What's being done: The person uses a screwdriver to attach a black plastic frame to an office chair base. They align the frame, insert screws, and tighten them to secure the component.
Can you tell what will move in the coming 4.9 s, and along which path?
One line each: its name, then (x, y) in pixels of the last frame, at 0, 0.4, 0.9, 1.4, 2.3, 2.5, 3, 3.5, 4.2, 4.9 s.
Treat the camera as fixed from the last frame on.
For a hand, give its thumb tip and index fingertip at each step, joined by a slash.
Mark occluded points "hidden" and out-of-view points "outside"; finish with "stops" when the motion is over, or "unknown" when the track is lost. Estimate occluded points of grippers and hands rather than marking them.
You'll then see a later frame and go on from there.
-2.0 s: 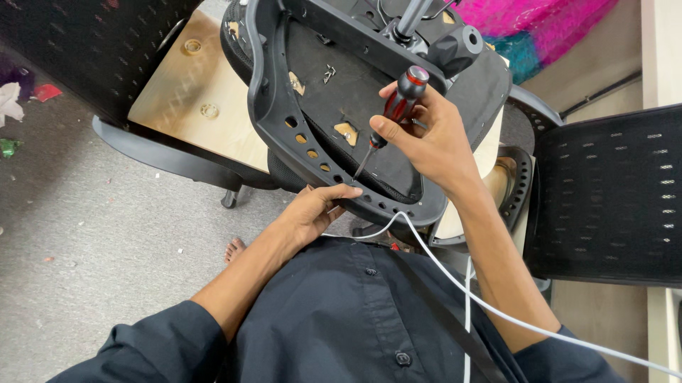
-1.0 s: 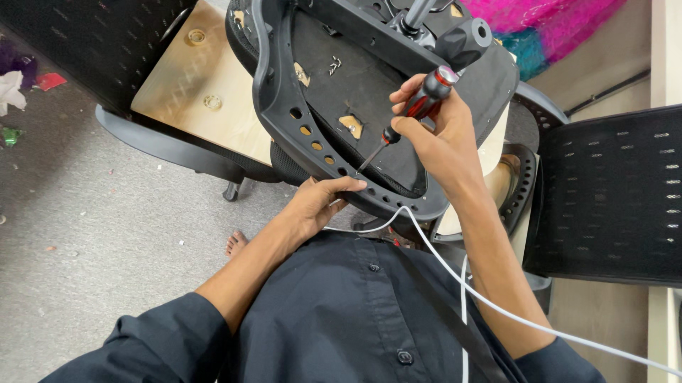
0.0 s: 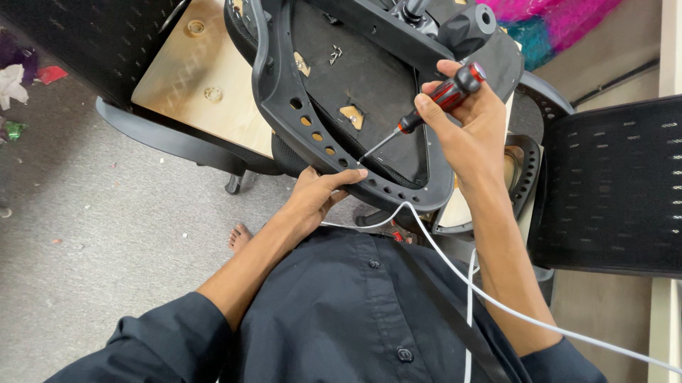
red and black screwdriver: (424, 112) (450, 120) (445, 149) stops
left hand: (360, 174)/(350, 160) (354, 164)/(349, 167) (340, 176)/(322, 207) (355, 167)/(361, 161) (356, 166)/(352, 166) (352, 168)/(352, 158) (362, 178)/(356, 161) (360, 179)/(355, 162) (357, 180)/(350, 161) (362, 163)/(358, 160)
right hand: (419, 101)/(440, 65) (472, 100)/(480, 99) (467, 135)/(465, 139) (469, 133)/(466, 138) (468, 135)/(466, 140) (468, 135)/(466, 140) (469, 135)/(468, 140) stops

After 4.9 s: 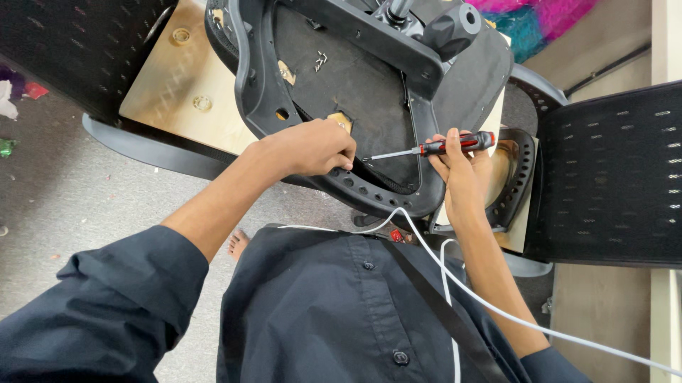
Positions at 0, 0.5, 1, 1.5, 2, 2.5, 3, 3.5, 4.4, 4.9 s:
red and black screwdriver: (436, 148) (434, 149) (433, 150) (435, 147) (473, 149) (479, 147) (475, 147) (476, 149) (475, 150) (469, 151)
left hand: (348, 166)/(344, 164) (324, 59)/(312, 69) (313, 61)/(315, 57) (394, 195)/(384, 173) (396, 224)/(391, 188) (396, 225)/(389, 189) (398, 224)/(395, 186) (408, 228)/(407, 186) stops
right hand: (454, 134)/(457, 138) (454, 135)/(457, 139) (453, 135)/(456, 140) (458, 138)/(462, 134) (484, 141)/(505, 118) (480, 140)/(508, 110) (473, 145)/(495, 109) (480, 140)/(482, 123) (537, 118)/(494, 134) (530, 120)/(488, 132)

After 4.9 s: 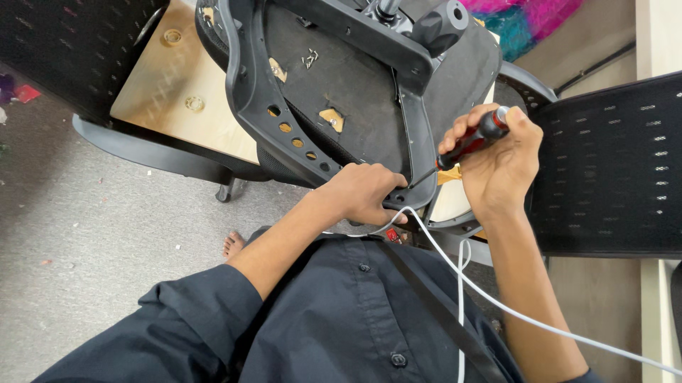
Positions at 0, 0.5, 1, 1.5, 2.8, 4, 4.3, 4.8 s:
left hand: (402, 224)/(399, 183) (400, 226)/(399, 185) (401, 227)/(400, 185) (414, 171)/(395, 191) (424, 179)/(390, 191) stops
right hand: (520, 117)/(479, 130) (530, 112)/(495, 155) (525, 121)/(478, 156) (519, 111)/(462, 138) (475, 135)/(478, 114) (482, 145)/(487, 110) (456, 138)/(479, 110) (479, 130)/(488, 119)

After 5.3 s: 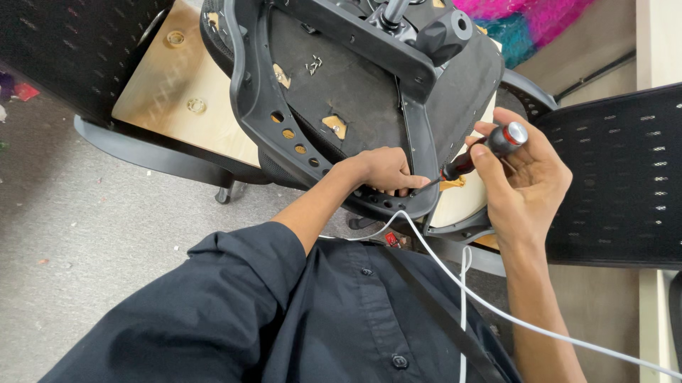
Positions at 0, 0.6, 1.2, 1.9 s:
right hand: (476, 144)/(494, 110) (463, 152)/(493, 114) (459, 155)/(483, 137) (464, 151)/(488, 134)

